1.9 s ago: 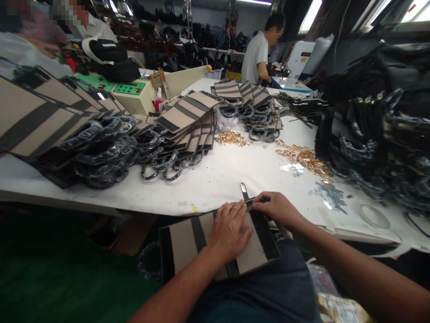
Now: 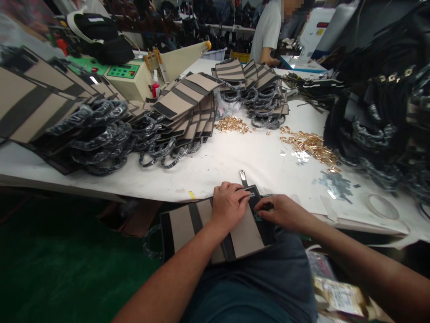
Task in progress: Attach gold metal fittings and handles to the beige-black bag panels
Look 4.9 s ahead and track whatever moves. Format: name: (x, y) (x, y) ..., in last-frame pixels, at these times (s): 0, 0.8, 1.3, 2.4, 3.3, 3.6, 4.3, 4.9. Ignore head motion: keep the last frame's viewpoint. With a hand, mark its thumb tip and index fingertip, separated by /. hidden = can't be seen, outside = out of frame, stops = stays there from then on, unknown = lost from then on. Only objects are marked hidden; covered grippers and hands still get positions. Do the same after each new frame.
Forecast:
beige-black bag panel with handles: (215, 229) (215, 231) (220, 231) (220, 237) (221, 235) (219, 235) (221, 233) (217, 232)
wooden-handled pressing tool: (270, 206) (269, 211) (271, 182) (264, 191) (261, 184) (256, 186) (258, 182) (264, 187)
left hand: (248, 197)/(250, 195) (249, 198)/(250, 196) (247, 195)/(251, 194) (246, 199)/(239, 198) (244, 197)/(235, 197) (243, 197)/(235, 197) (242, 192)/(237, 197) (258, 266)/(263, 225)
right hand: (261, 213)/(255, 213) (260, 211)/(257, 210) (288, 153)/(284, 166) (270, 168)/(272, 187) (255, 173)/(261, 192) (242, 179)/(250, 195) (259, 172)/(265, 187) (256, 173)/(262, 187)

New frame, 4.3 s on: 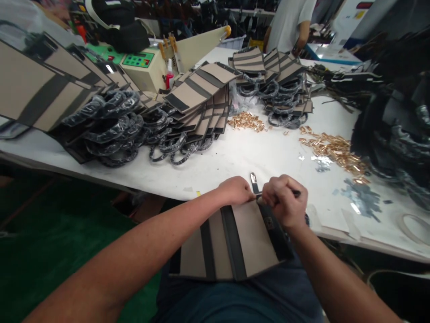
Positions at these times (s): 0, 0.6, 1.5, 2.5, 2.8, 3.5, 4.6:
beige-black bag panel with handles: (228, 240) (223, 238) (225, 230) (214, 220) (215, 220) (219, 230) (216, 252)
wooden-handled pressing tool: (277, 195) (283, 201) (288, 200) (289, 214) (287, 218) (285, 222) outside
left hand: (254, 199)/(247, 204) (265, 280)/(275, 238) (256, 270)/(271, 232) (247, 239)/(265, 229) (250, 247)/(265, 228) (257, 268)/(269, 229) (256, 269)/(270, 241)
right hand: (279, 184)/(285, 202) (275, 184)/(280, 200) (286, 179)/(290, 196) (315, 187)/(305, 204) (309, 190)/(298, 206) (272, 208)/(280, 229) (423, 304)/outside

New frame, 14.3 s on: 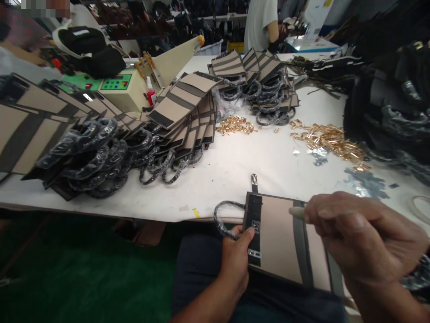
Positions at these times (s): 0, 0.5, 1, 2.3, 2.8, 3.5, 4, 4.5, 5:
beige-black bag panel with handles: (302, 244) (318, 247) (315, 263) (326, 255) (328, 252) (311, 238) (311, 246) (317, 254) (315, 256)
wooden-handled pressing tool: (312, 216) (265, 221) (255, 225) (290, 217) (308, 225) (300, 218) (351, 184) (356, 185) (301, 231)
narrow metal backing plate: hidden hidden hidden hidden hidden hidden (333, 183) (325, 186) (257, 200)
left hand: (256, 228)/(254, 230) (256, 226)/(253, 229) (254, 233)/(252, 233) (222, 248)/(208, 225) (253, 226)/(254, 202) (249, 218)/(256, 201) (250, 222)/(254, 199) (255, 227)/(253, 203) (249, 216)/(252, 202)
right hand: (329, 212)/(324, 220) (280, 209)/(280, 226) (235, 211)/(250, 232) (265, 205)/(260, 203) (267, 209)/(264, 211) (262, 208)/(258, 204) (342, 181)/(334, 177) (334, 187)/(335, 191) (261, 203)/(264, 209)

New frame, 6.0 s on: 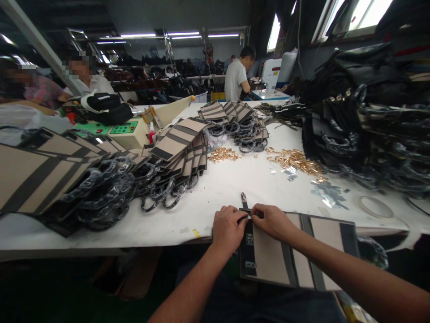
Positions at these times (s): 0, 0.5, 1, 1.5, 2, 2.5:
wooden-handled pressing tool: (263, 215) (269, 209) (265, 205) (262, 206) (256, 204) (246, 196)
right hand: (254, 216)/(252, 219) (275, 184)/(279, 194) (279, 184)/(281, 198) (250, 195)/(255, 208) (252, 188)/(257, 202) (233, 188)/(241, 203)

